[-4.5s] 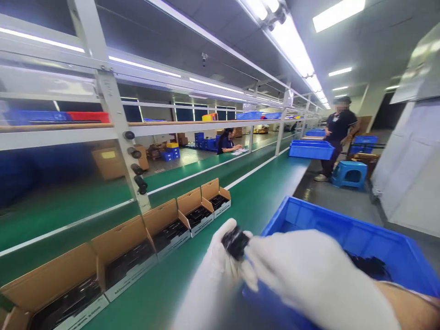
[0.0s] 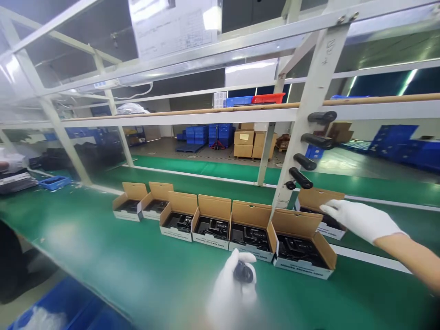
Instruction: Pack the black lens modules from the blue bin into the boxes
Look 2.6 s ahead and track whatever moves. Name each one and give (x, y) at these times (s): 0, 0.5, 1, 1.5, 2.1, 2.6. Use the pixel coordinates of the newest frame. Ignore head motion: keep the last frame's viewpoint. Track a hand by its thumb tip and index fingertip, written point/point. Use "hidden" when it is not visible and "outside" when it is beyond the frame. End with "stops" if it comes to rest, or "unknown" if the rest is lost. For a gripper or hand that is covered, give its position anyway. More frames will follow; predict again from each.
black lens module with cable: (243, 273) (249, 288) (257, 309) outside outside hidden
left hand: (240, 250)/(255, 261) (236, 274)/(240, 265) (242, 276)/(262, 289) (272, 328)/(279, 319) (243, 294)/(274, 319) unknown
right hand: (332, 210)/(330, 212) (247, 311)/(241, 291) (262, 325)/(246, 309) outside outside/(272, 322) outside

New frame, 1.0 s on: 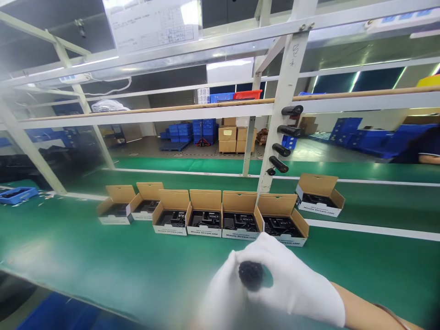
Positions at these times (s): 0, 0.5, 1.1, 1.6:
black lens module with cable: (252, 274) (267, 295) (273, 286) hidden
left hand: (238, 251)/(254, 258) (264, 284)/(269, 277) (240, 264)/(265, 279) unknown
right hand: (257, 285)/(243, 276) (272, 306)/(254, 290) (278, 296)/(264, 277) outside/(326, 313)

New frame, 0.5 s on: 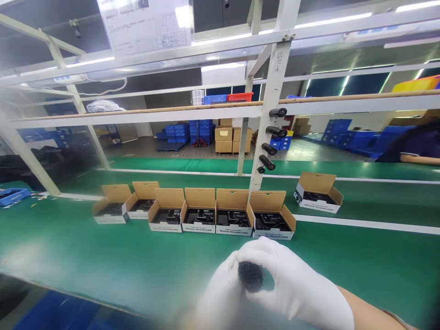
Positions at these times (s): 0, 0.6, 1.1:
black lens module with cable: (250, 276) (255, 268) hidden
left hand: (248, 266)/(253, 262) (227, 250)/(250, 264) unknown
right hand: (254, 285)/(239, 272) (258, 275)/(247, 259) (320, 321)/(309, 297)

